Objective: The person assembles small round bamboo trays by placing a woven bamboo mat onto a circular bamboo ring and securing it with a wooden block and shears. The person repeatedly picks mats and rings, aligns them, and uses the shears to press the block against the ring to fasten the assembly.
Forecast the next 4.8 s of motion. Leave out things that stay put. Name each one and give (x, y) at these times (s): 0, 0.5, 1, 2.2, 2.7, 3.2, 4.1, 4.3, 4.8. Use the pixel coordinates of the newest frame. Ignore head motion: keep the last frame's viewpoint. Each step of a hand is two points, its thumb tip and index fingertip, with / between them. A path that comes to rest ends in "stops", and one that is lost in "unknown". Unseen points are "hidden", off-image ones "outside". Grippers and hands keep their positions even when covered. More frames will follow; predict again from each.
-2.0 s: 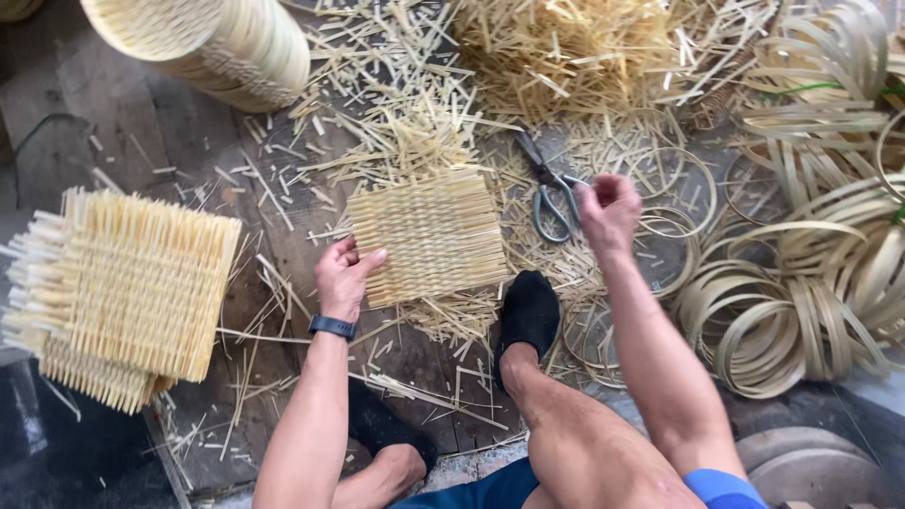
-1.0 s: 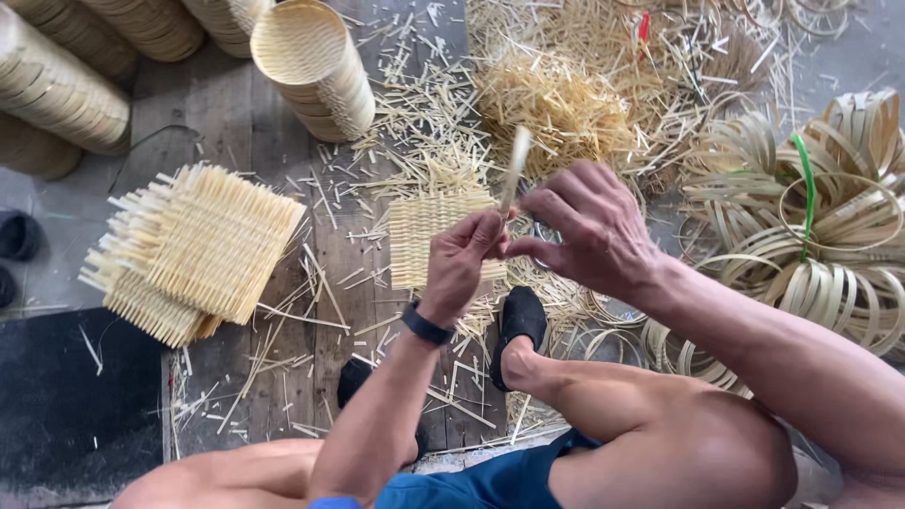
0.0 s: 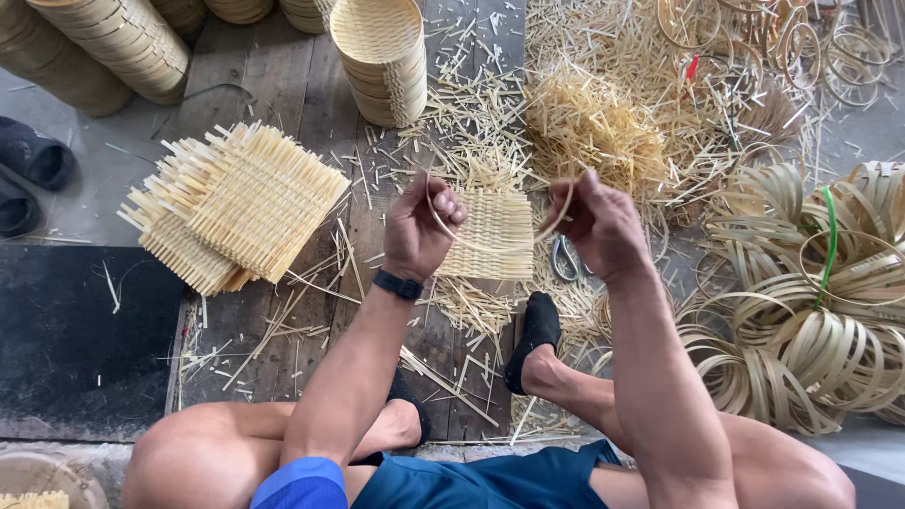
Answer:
woven bamboo mat: (484, 235) (484, 235) (484, 235) (484, 235) (484, 235) (484, 235) (484, 235) (484, 235) (463, 246)
thin bamboo ring: (499, 201) (492, 250) (479, 242) (456, 242) (459, 247) (456, 248) (466, 247) (468, 248) (460, 255)
left hand: (424, 170)/(439, 188) (462, 189)/(457, 206) (433, 186)/(428, 208) (418, 237)/(412, 235) (420, 240)/(415, 238) (420, 240)/(414, 238) (467, 204)/(465, 202) (470, 204)/(466, 194) (459, 209)/(462, 211)
right hand: (597, 168)/(560, 185) (534, 201)/(558, 237) (533, 205)/(528, 239) (496, 237)/(501, 236) (497, 240)/(504, 238) (493, 244)/(498, 242) (463, 283)/(463, 299) (464, 278)/(465, 288) (472, 202)/(483, 213)

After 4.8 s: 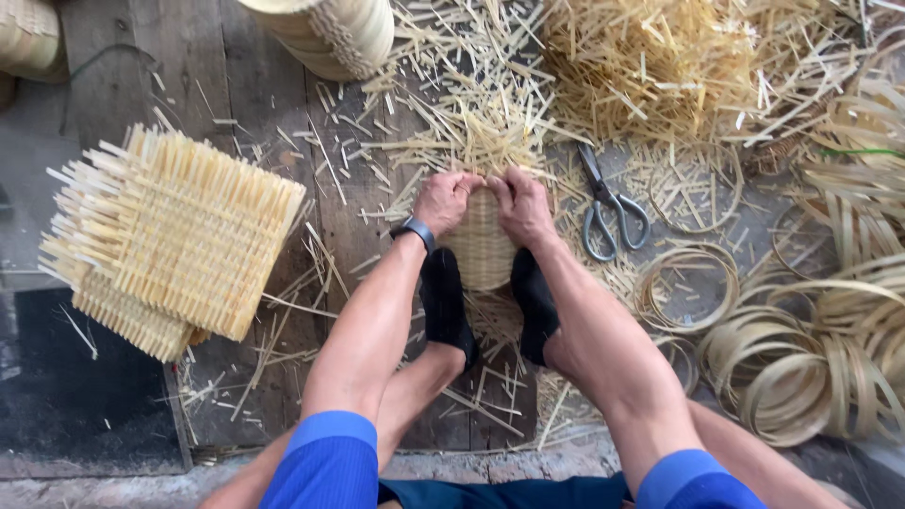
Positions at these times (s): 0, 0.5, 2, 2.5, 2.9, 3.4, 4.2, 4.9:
woven bamboo mat: (481, 238) (483, 238) (488, 261) (491, 250) (493, 256) (490, 259) hidden hidden
thin bamboo ring: (479, 239) (483, 241) (488, 267) (491, 256) (494, 260) (489, 262) (495, 268) (496, 268)
metal shears: (605, 201) (605, 201) (590, 225) (563, 263) (557, 247) stops
left hand: (474, 180)/(478, 179) (435, 174)/(429, 188) (492, 292)/(495, 242) (510, 273)/(487, 228) (510, 284)/(498, 233) (472, 276)/(510, 235) (501, 303)/(507, 233) (502, 301)/(514, 241)
right hand: (490, 176)/(505, 188) (557, 179)/(550, 192) (594, 268)/(609, 250) (571, 290)/(602, 272) (574, 265)/(598, 250) (583, 257)/(597, 250) (587, 262)/(599, 249) (571, 265)/(594, 245)

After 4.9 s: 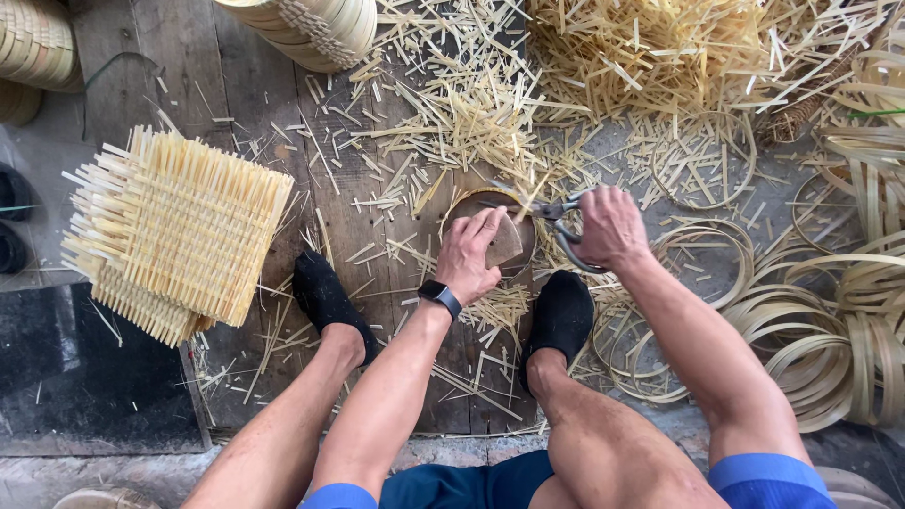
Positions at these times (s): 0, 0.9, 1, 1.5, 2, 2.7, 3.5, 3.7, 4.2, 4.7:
woven bamboo mat: hidden hidden hidden hidden hidden hidden hidden hidden (504, 230) (448, 230)
thin bamboo ring: (488, 235) (486, 241) (477, 239) (476, 240) (484, 243) (495, 254) (491, 239) (487, 232) (504, 230) (448, 230)
metal shears: (552, 213) (549, 214) (561, 217) (558, 213) (596, 181) stops
round wooden block: (488, 236) (486, 242) (476, 241) (474, 240) (486, 243) (499, 255) (495, 240) (493, 235) (519, 246) (579, 217)
left hand: (491, 267)/(500, 205) (503, 266)/(483, 206) (489, 276)/(482, 211) (485, 269)/(500, 222) (467, 206)/(460, 194) (456, 241)/(450, 236) (478, 278)/(479, 280) (458, 273)/(456, 269) (495, 229)/(493, 210) (393, 214)/(408, 230)
right hand: (570, 230)/(596, 209) (571, 228)/(591, 211) (588, 225)/(602, 214) (591, 222)/(604, 221) (552, 227)/(556, 214) (539, 247)/(540, 247) (527, 259)/(526, 265) (533, 253)/(538, 239) (498, 273)/(537, 227) (568, 244)/(614, 204)

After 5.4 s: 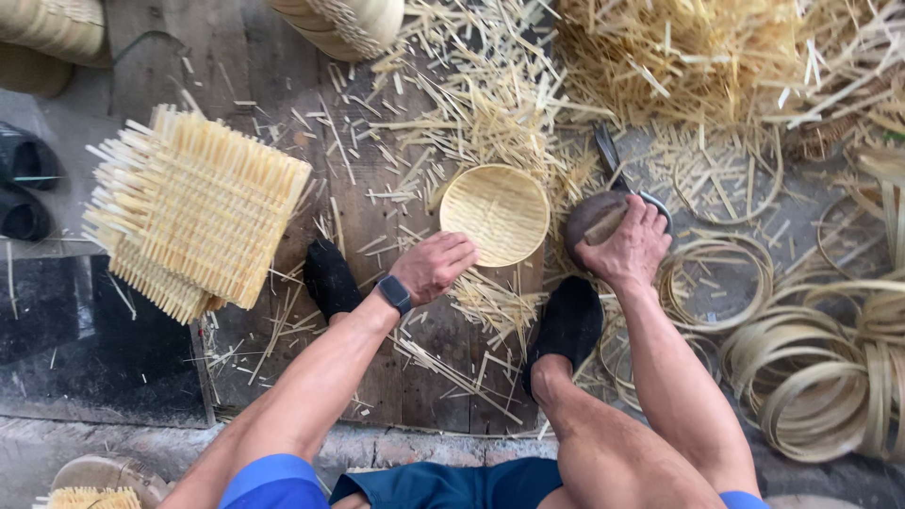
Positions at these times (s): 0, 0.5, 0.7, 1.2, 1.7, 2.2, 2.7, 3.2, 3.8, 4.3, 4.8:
woven bamboo mat: (495, 215) outside outside outside stops
thin bamboo ring: (495, 215) outside outside outside stops
round wooden block: (604, 229) (605, 230) (604, 228) (606, 231) (496, 222) (451, 232) (451, 232) hidden hidden hidden hidden
woven bamboo mat: (223, 206) (223, 206) (223, 206) (223, 206) (223, 206) (198, 200) (306, 162) (483, 232) (487, 224) stops
thin bamboo ring: (727, 173) (727, 173) (727, 173) (727, 173) (727, 173) (727, 173) (727, 173) (727, 173) (727, 173) (715, 158) (588, 345)
left hand: (463, 258)/(476, 248) outside outside outside (455, 209)/(469, 212) (267, 232)/(218, 204) (323, 237)/(333, 240) (423, 239)/(404, 223) (436, 229)/(420, 209) (507, 229)/(500, 207) (513, 285)/(547, 291)
right hand: (583, 244)/(633, 197) (588, 246)/(638, 200) (586, 248)/(639, 200) (587, 246)/(646, 198) (539, 232)/(531, 232) (529, 246)/(519, 250) (548, 240)/(527, 244) (522, 248)/(528, 234) (672, 213)/(686, 208) (671, 205)/(674, 201) (565, 321)/(570, 305)

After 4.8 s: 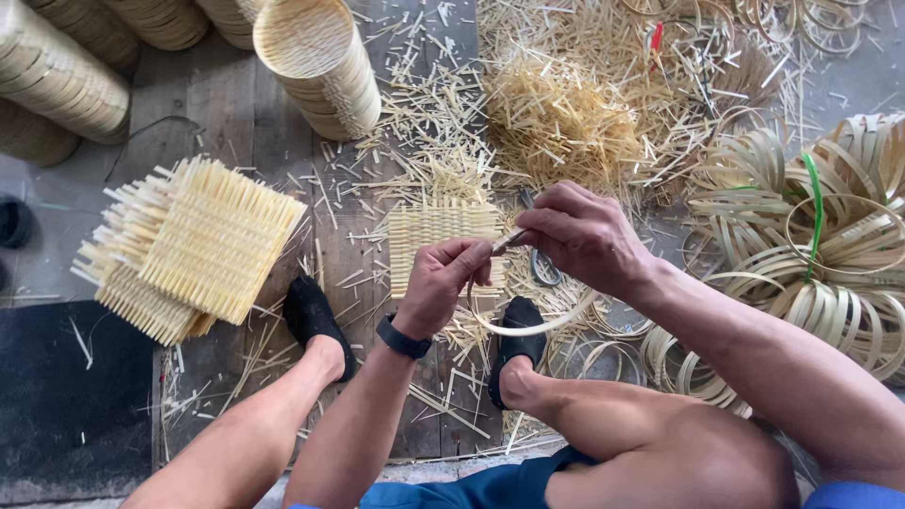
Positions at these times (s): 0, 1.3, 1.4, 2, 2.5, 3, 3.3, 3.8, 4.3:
thin bamboo ring: (530, 283) (457, 270) (456, 269) (438, 244) (432, 251) (435, 256) stops
left hand: (479, 240)/(499, 252) (413, 215)/(412, 239) (411, 217)/(409, 242) (380, 222)/(392, 233) (393, 257)/(388, 254) (398, 263)/(390, 259) (399, 261)/(391, 257) (400, 265)/(392, 262) (433, 223)/(430, 216)
right hand: (516, 240)/(517, 220) (498, 208)/(516, 248) (496, 207)/(517, 247) (485, 230)/(483, 239) (470, 247)/(475, 244) (472, 249)/(478, 246) (476, 250)/(479, 247) (476, 255)/(481, 249) (441, 293)/(441, 306)

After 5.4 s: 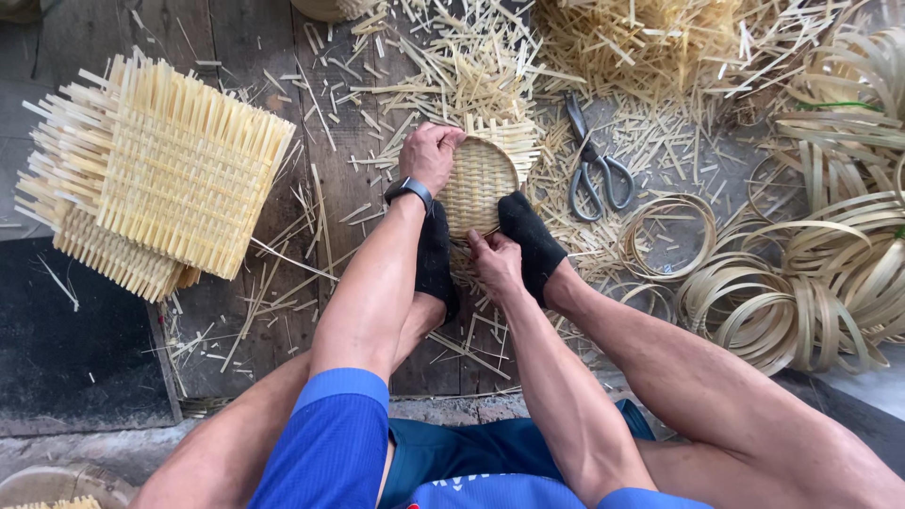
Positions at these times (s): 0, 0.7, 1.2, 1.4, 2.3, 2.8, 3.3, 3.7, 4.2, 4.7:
metal shears: (591, 157) (591, 157) (591, 157) (591, 157) (576, 175) (590, 203) (535, 188) (533, 192) (539, 200) (546, 198)
round wooden block: hidden hidden hidden hidden (457, 214) (471, 198) (478, 198) (478, 206) stops
woven bamboo mat: (475, 184) (459, 182) (461, 186) (456, 190) (469, 211) (481, 189) (488, 188) (487, 197) hidden hidden
thin bamboo ring: (471, 187) (457, 189) (459, 192) (453, 195) (457, 214) (471, 196) (478, 196) (478, 205) stops
left hand: (458, 134)/(459, 134) (450, 134)/(449, 133) (417, 168)/(412, 177) (413, 171)/(412, 174) (450, 255)/(434, 231) (486, 222)/(467, 171) (493, 228)/(465, 169) (481, 241)/(479, 171) (492, 232)/(469, 171) (472, 242)/(483, 182)
right hand: (470, 230)/(470, 245) (472, 127)/(483, 146) (437, 130)/(460, 139) (440, 134)/(462, 145) (573, 223)/(594, 200) (568, 235)/(585, 231) (548, 213)/(569, 193) (551, 207)/(569, 193) (562, 212)/(575, 203) (563, 213)/(580, 204)

